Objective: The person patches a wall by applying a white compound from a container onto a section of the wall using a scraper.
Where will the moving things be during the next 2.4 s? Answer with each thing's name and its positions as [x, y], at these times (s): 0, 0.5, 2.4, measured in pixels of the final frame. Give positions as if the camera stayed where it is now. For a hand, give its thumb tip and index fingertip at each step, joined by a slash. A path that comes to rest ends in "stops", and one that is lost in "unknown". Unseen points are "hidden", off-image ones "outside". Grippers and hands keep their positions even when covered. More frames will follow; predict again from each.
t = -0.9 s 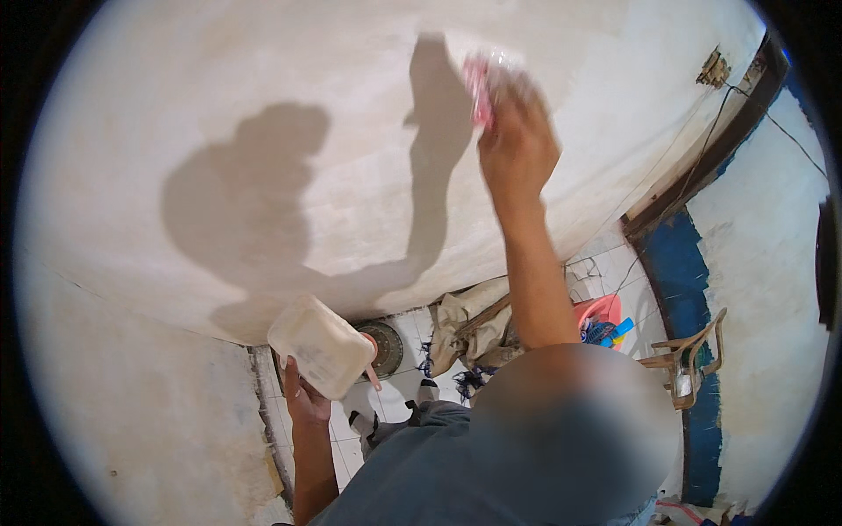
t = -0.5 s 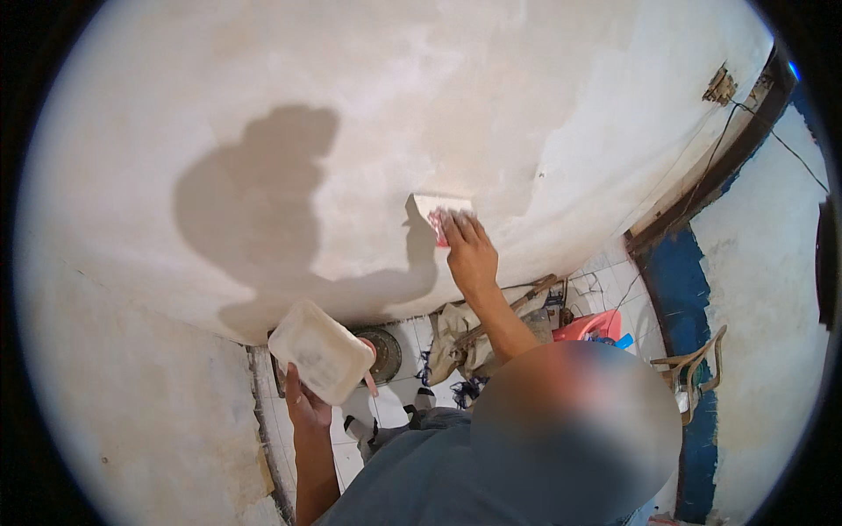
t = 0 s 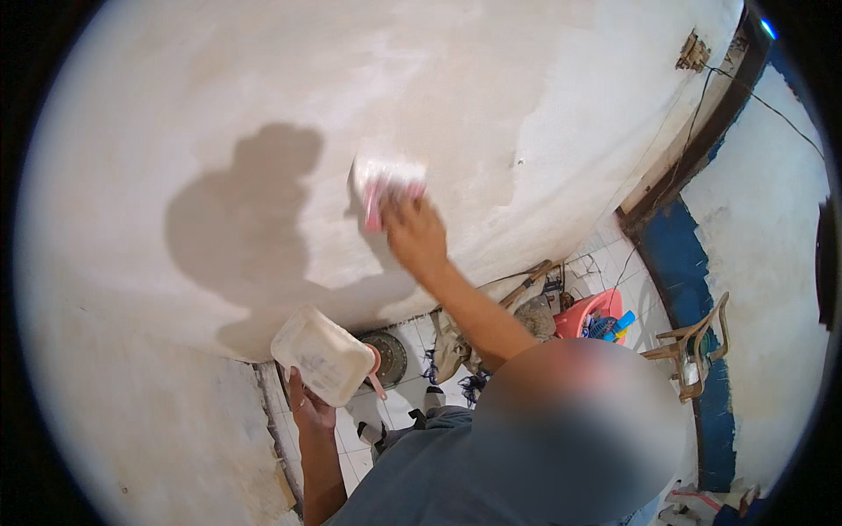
red and white plastic scraper: [387, 188] [489, 136] [473, 235]
white rectangular plastic container: [322, 356] [317, 361] [300, 363]
left hand: [293, 369]/[301, 350] [286, 375]/[296, 358] [271, 374]/[285, 356]
right hand: [405, 213]/[397, 193] [470, 165]/[481, 152] [475, 240]/[472, 236]

